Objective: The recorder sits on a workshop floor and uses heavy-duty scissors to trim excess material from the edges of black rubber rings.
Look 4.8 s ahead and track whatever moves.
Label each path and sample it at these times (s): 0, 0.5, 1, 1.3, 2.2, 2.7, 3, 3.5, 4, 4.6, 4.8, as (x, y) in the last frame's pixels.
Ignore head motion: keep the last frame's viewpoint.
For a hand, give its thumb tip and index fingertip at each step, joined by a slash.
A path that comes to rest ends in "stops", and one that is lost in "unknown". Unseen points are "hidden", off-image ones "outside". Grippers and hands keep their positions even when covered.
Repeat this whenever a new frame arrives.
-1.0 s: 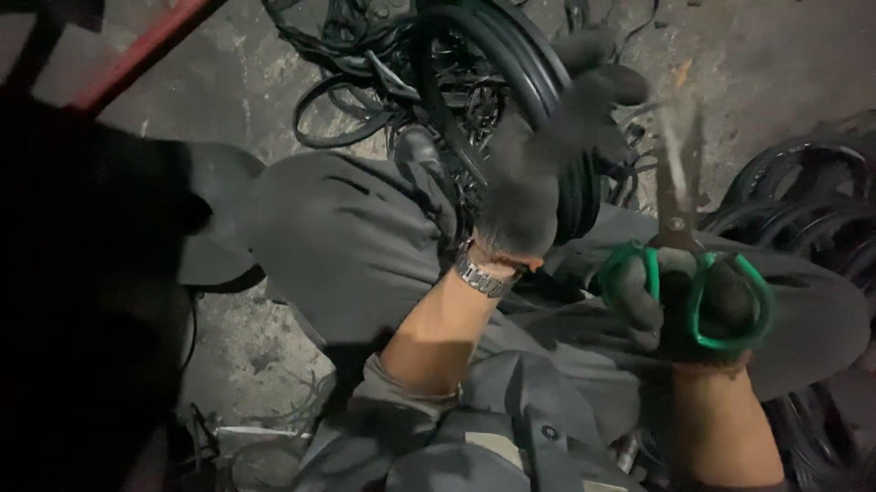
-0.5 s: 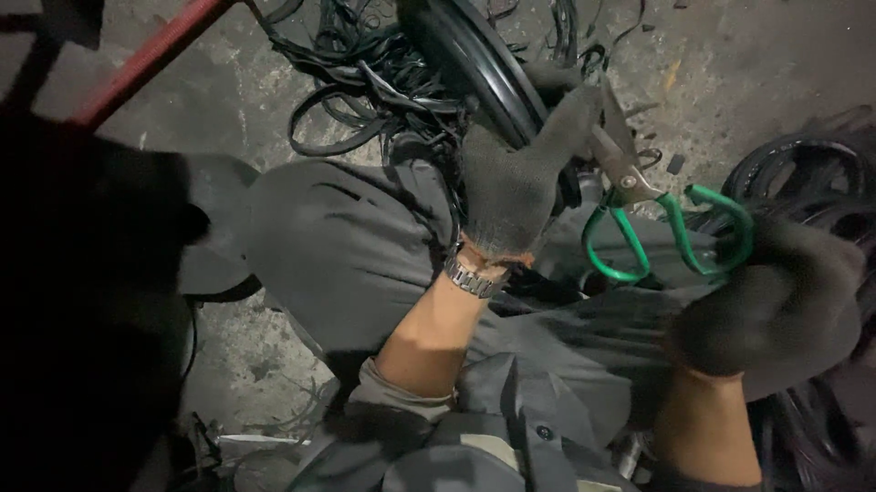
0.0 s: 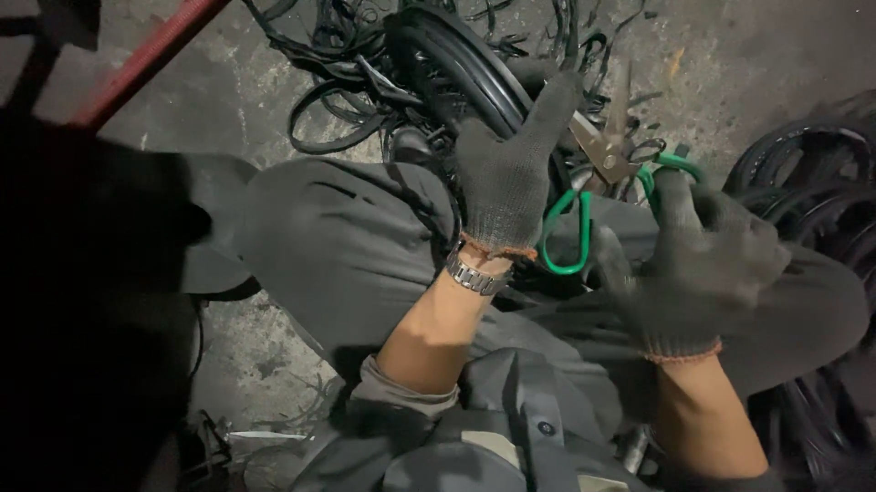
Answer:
green-handled scissors: (612, 164) (619, 186) (610, 225) (596, 232) (595, 222) (600, 224) (597, 220) (601, 219) (606, 216) (668, 209) (701, 213)
black rubber ring: (482, 96) (520, 123) (510, 115) (488, 122) (477, 100) (481, 97) (478, 105) (481, 102) (488, 109) (573, 113) (577, 138)
left hand: (563, 92)/(563, 88) (566, 100)/(596, 95) (429, 92)/(554, 61) (423, 117)/(513, 103) (470, 143)/(494, 123) (508, 125)/(507, 97) (451, 115)/(527, 91) (464, 115)/(569, 106) (503, 134)/(557, 131) (560, 122)/(641, 74) (587, 165)/(619, 156)
right hand: (599, 229)/(667, 184) (594, 247)/(631, 193) (599, 260)/(658, 220) (570, 265)/(633, 219) (587, 260)/(632, 242) (590, 250)/(631, 225) (572, 257)/(626, 221) (583, 256)/(637, 253) (591, 254)/(636, 238) (630, 238)/(659, 205) (635, 248)/(671, 230)

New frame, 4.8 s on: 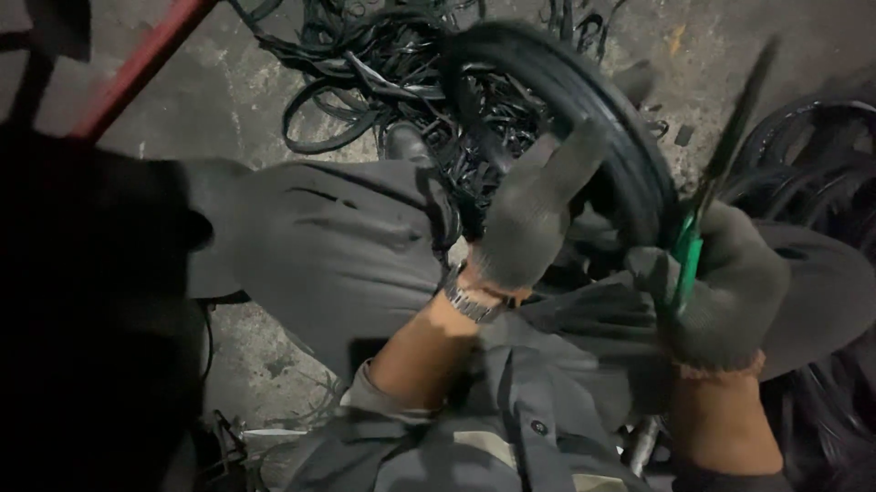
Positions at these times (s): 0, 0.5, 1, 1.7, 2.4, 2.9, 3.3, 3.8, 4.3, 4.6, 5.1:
green-handled scissors: (702, 205) (610, 248) (617, 274) (592, 319) (593, 309) (599, 305) (600, 301) (630, 305) (599, 324) (596, 298) (596, 292)
black rubber ring: (568, 130) (524, 203) (521, 187) (501, 166) (502, 163) (501, 165) (505, 159) (520, 161) (518, 158) (517, 165) (513, 163)
left hand: (577, 160)/(614, 147) (555, 185)/(599, 169) (471, 288)/(509, 277) (455, 153)/(541, 138) (419, 117)/(512, 96) (470, 133)/(458, 107) (459, 125)/(486, 111) (471, 134)/(473, 107) (484, 143)/(468, 115) (493, 139)/(469, 110) (480, 134)/(473, 105)
right hand: (632, 243)/(671, 224) (604, 289)/(583, 271) (587, 309)/(593, 307) (589, 346)/(610, 345) (580, 328)/(608, 350) (584, 328)/(618, 340) (599, 336)/(614, 323) (625, 333)/(637, 308) (587, 357)/(616, 357) (576, 325)/(617, 322) (581, 323)/(621, 332)

